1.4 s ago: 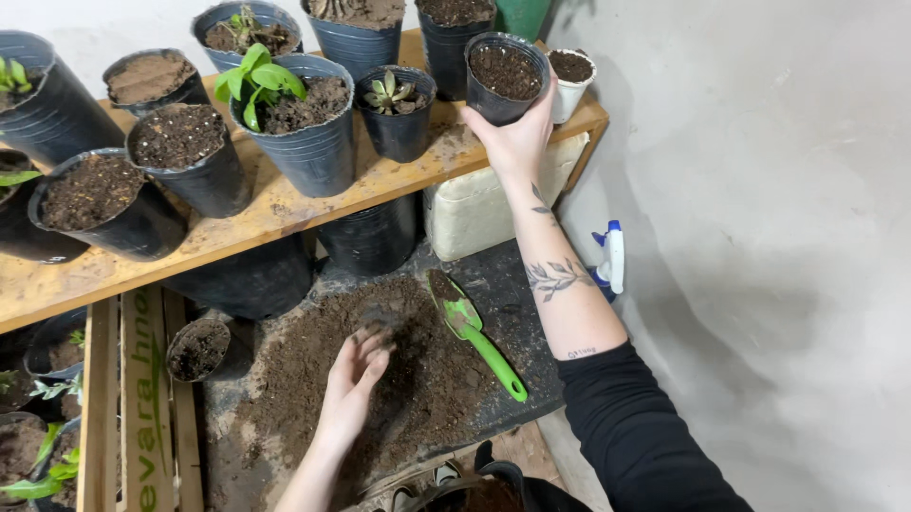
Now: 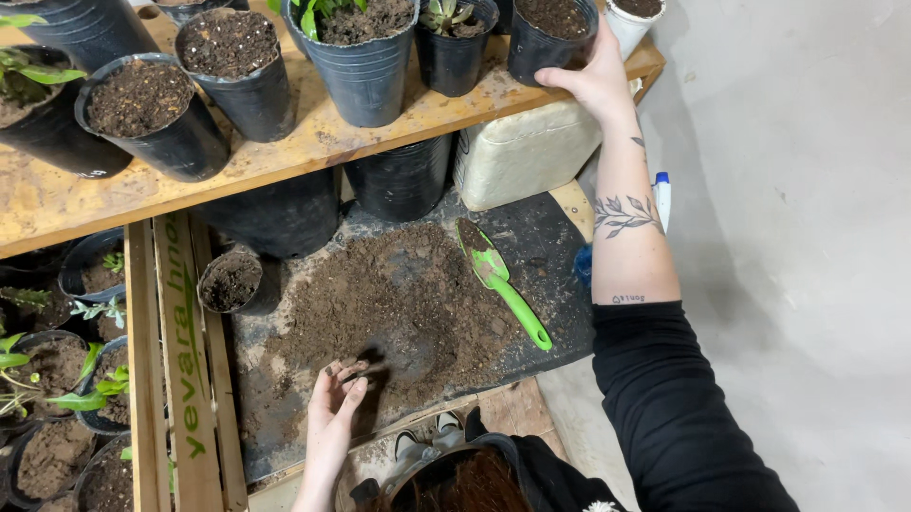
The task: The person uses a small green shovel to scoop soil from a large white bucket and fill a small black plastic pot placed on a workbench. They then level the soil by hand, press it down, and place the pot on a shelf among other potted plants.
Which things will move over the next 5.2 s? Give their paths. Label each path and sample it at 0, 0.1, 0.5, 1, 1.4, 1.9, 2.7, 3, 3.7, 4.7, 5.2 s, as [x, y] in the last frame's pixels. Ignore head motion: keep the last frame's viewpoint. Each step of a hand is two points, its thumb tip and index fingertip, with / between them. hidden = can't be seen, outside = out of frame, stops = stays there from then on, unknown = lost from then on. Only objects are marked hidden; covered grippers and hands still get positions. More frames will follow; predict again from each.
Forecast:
black plastic pot of soil: [551, 36] [553, 41] [551, 52] [526, 67] [526, 67] [526, 67] [526, 67] hidden hidden hidden hidden
small dirty black plastic pot: [238, 282] [238, 282] [238, 282] [238, 282] [238, 282] [238, 282] [248, 279] [350, 319] [384, 344] stops
small green shovel: [500, 282] [500, 282] [500, 282] [500, 282] [500, 282] [500, 282] [499, 280] [499, 276] [496, 279] outside outside
left hand: [362, 380]/[355, 361] [359, 384]/[353, 364] [361, 387]/[353, 366] [356, 397]/[352, 377] [372, 370]/[365, 348] [381, 331]/[391, 302] [284, 290]/[221, 289] [380, 334]/[331, 306] [404, 373]/[349, 340] outside outside
right hand: [535, 70]/outside [538, 70]/[570, 9] [535, 73]/[583, 12] [539, 70]/[611, 18] [432, 302]/[436, 267] [426, 313]/[406, 279] [520, 325]/[528, 293] [513, 313]/[525, 292] [517, 322]/[518, 298] outside outside

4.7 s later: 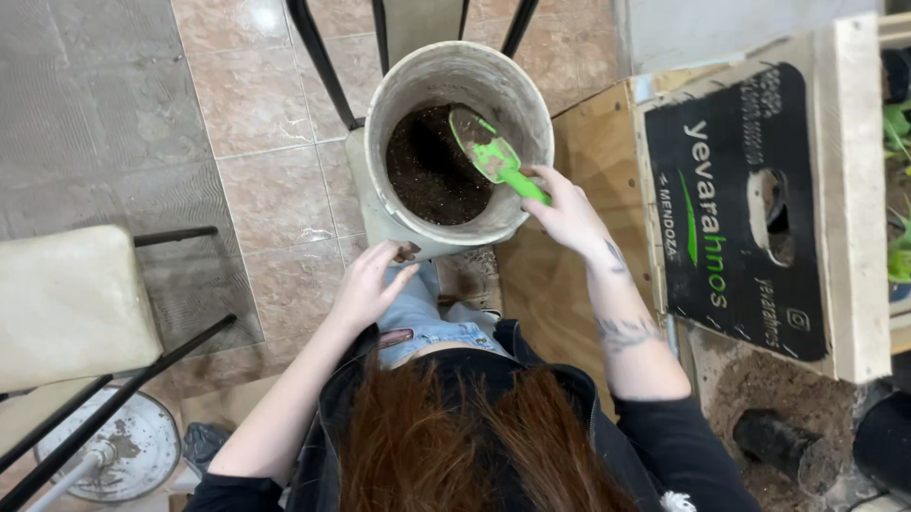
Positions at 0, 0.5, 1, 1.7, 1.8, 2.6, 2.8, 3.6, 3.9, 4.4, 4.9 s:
small green shovel: [501, 165] [436, 212] [442, 206] [450, 197] [449, 193] [520, 169] [529, 168] [580, 152] [744, 212] outside outside
left hand: [417, 267]/[412, 256] [371, 225]/[361, 214] [376, 209]/[374, 230] [388, 199]/[380, 196] [387, 198]/[381, 198] [391, 193]/[384, 206] [382, 194]/[375, 194] [387, 187]/[368, 195] [489, 213]/[458, 218] [675, 394]/[663, 388] [744, 454]/[809, 412]
right hand: [524, 201]/[524, 172] [441, 204]/[452, 203] [432, 213]/[439, 215] [460, 199]/[461, 190] [460, 196]/[462, 187] [546, 196]/[542, 176] [554, 198]/[551, 177] [624, 199]/[617, 167] [804, 295]/[794, 247] outside outside

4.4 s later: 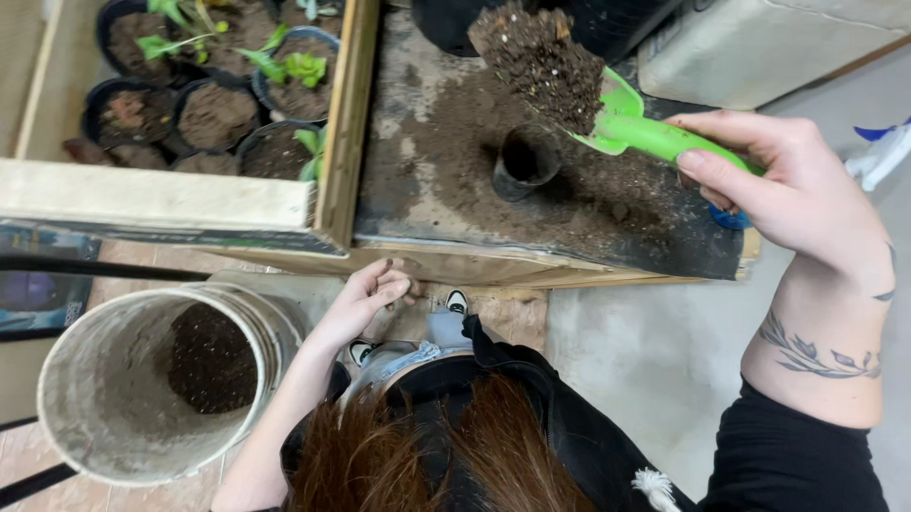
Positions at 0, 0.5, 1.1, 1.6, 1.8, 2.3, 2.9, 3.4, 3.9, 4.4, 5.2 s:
small dirty black plastic pot: [525, 161] [520, 162] [554, 167] [549, 177] [550, 178] [548, 182] [542, 178] [532, 181] [538, 184] stops
small green shovel: [609, 118] [619, 152] [635, 137] [653, 132] [659, 149] [659, 152] [653, 155] [624, 148] [633, 173] [643, 144] [627, 162]
left hand: [407, 284]/[410, 284] [518, 208]/[499, 132] [550, 206]/[541, 146] [538, 214]/[534, 148] [539, 216]/[537, 149] [539, 218]/[528, 155] [537, 212]/[523, 155] [527, 223]/[511, 155] [524, 226]/[513, 157] [543, 223]/[512, 159] [547, 225]/[516, 160]
right hand: [685, 164]/[663, 129] [668, 155]/[648, 149] [668, 147]/[689, 150] [713, 131]/[699, 144] [750, 123]/[714, 155] [721, 131]/[707, 158] [720, 144]/[706, 167] [679, 139]/[668, 158] [701, 163]/[679, 180] [700, 158]/[703, 157] [670, 196]/[665, 199]

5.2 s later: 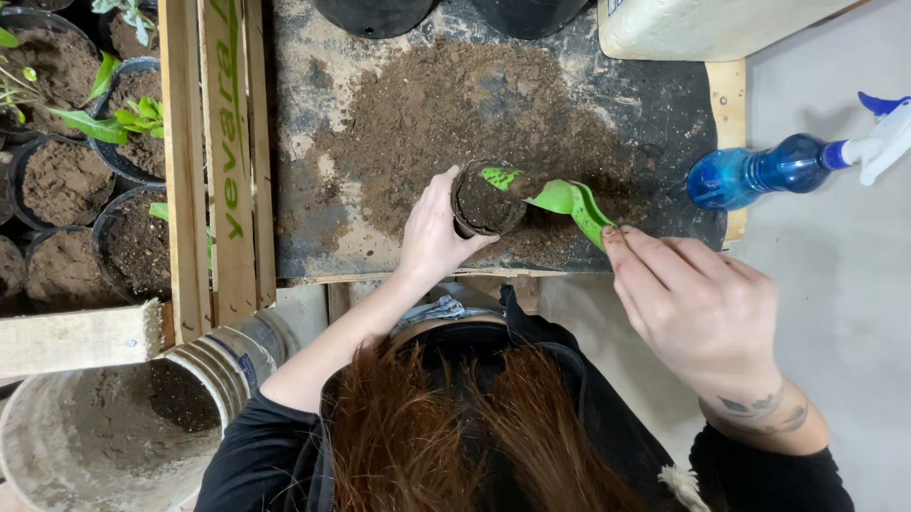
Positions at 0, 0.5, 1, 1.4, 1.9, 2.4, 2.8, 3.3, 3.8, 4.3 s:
small dirty black plastic pot: [488, 198] [488, 195] [490, 196] [491, 195] [485, 191] [487, 195] [486, 192] [487, 193] [474, 178] [474, 178]
small green shovel: [564, 198] [555, 196] [577, 204] [550, 216] [564, 206] [567, 208] [559, 207] [645, 173] [543, 132] [81, 495]
left hand: [500, 236]/[457, 166] [484, 246]/[474, 157] [504, 227]/[459, 167] [482, 245]/[465, 161] [492, 229]/[473, 162] [494, 229]/[455, 166] [492, 228]/[454, 167] [487, 232]/[457, 168] [425, 262]/[378, 222] [271, 449]/[256, 439]
right hand: [617, 241]/[611, 244] [608, 238]/[600, 245] [643, 247]/[633, 255] [608, 269]/[603, 259] [621, 252]/[609, 253] [623, 249]/[610, 257] [622, 246]/[605, 250] [704, 231]/[706, 205] [598, 203]/[570, 155] [151, 481]/[102, 456]

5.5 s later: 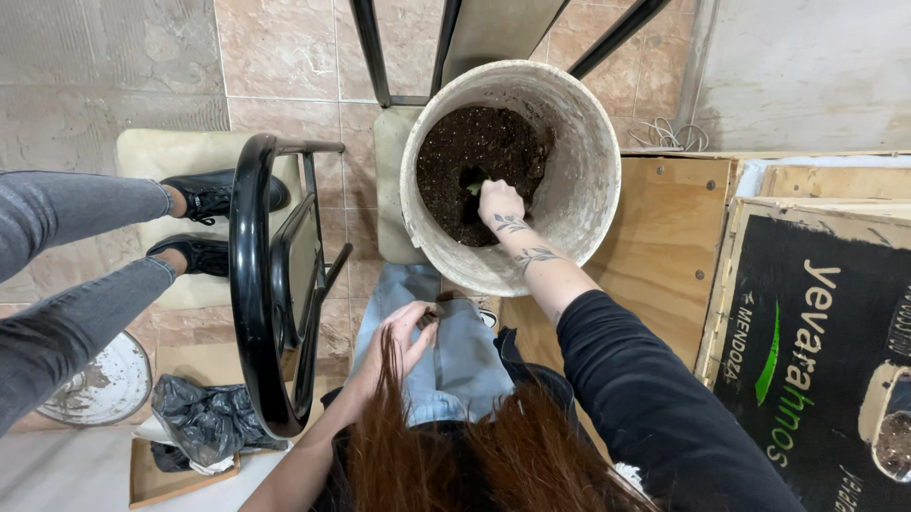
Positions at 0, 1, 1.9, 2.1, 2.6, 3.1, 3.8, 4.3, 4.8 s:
small green shovel: [474, 188] [464, 161] [517, 176] [563, 220] outside outside outside outside outside
left hand: [437, 319]/[439, 314] [442, 323]/[437, 318] [489, 355]/[492, 339] [527, 375]/[532, 356] [610, 431]/[618, 411] outside outside outside outside
right hand: [491, 202]/[489, 199] [465, 162]/[475, 165] [528, 201]/[530, 181] [581, 254]/[581, 227] outside outside outside outside outside

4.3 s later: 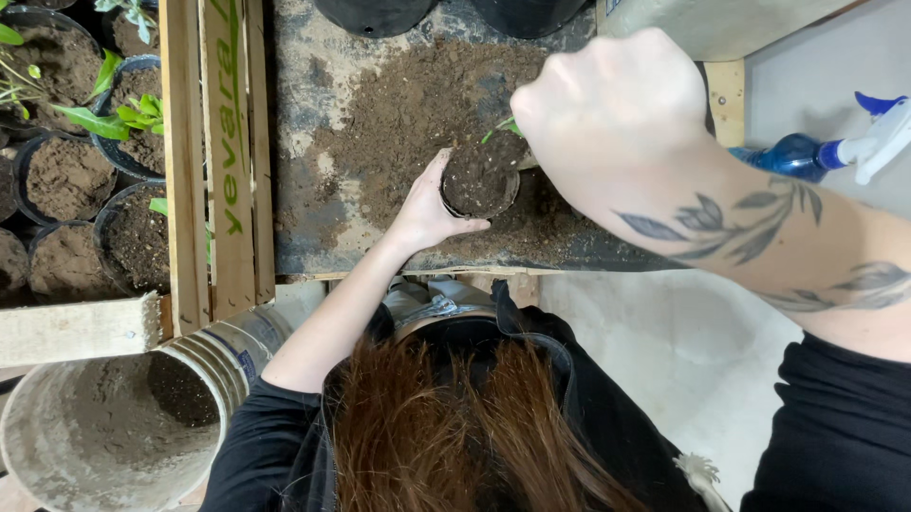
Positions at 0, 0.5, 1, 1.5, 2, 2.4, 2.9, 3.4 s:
small dirty black plastic pot: [480, 183] [476, 187] [475, 186] [476, 181] [474, 168] outside outside outside
small green shovel: [507, 128] [577, 169] [574, 184] [576, 194] [615, 161] [571, 160] [558, 145] [568, 149]
left hand: [490, 227]/[450, 146] [487, 225]/[453, 147] [488, 224]/[454, 148] [480, 227]/[447, 146] [482, 211]/[458, 134] outside outside outside
right hand: [610, 126]/[598, 162] [652, 184]/[629, 182] [634, 191]/[632, 212] [634, 197]/[638, 220] [617, 216]/[637, 174] [583, 207]/[594, 176] [572, 191]/[580, 160] [577, 194]/[589, 168]

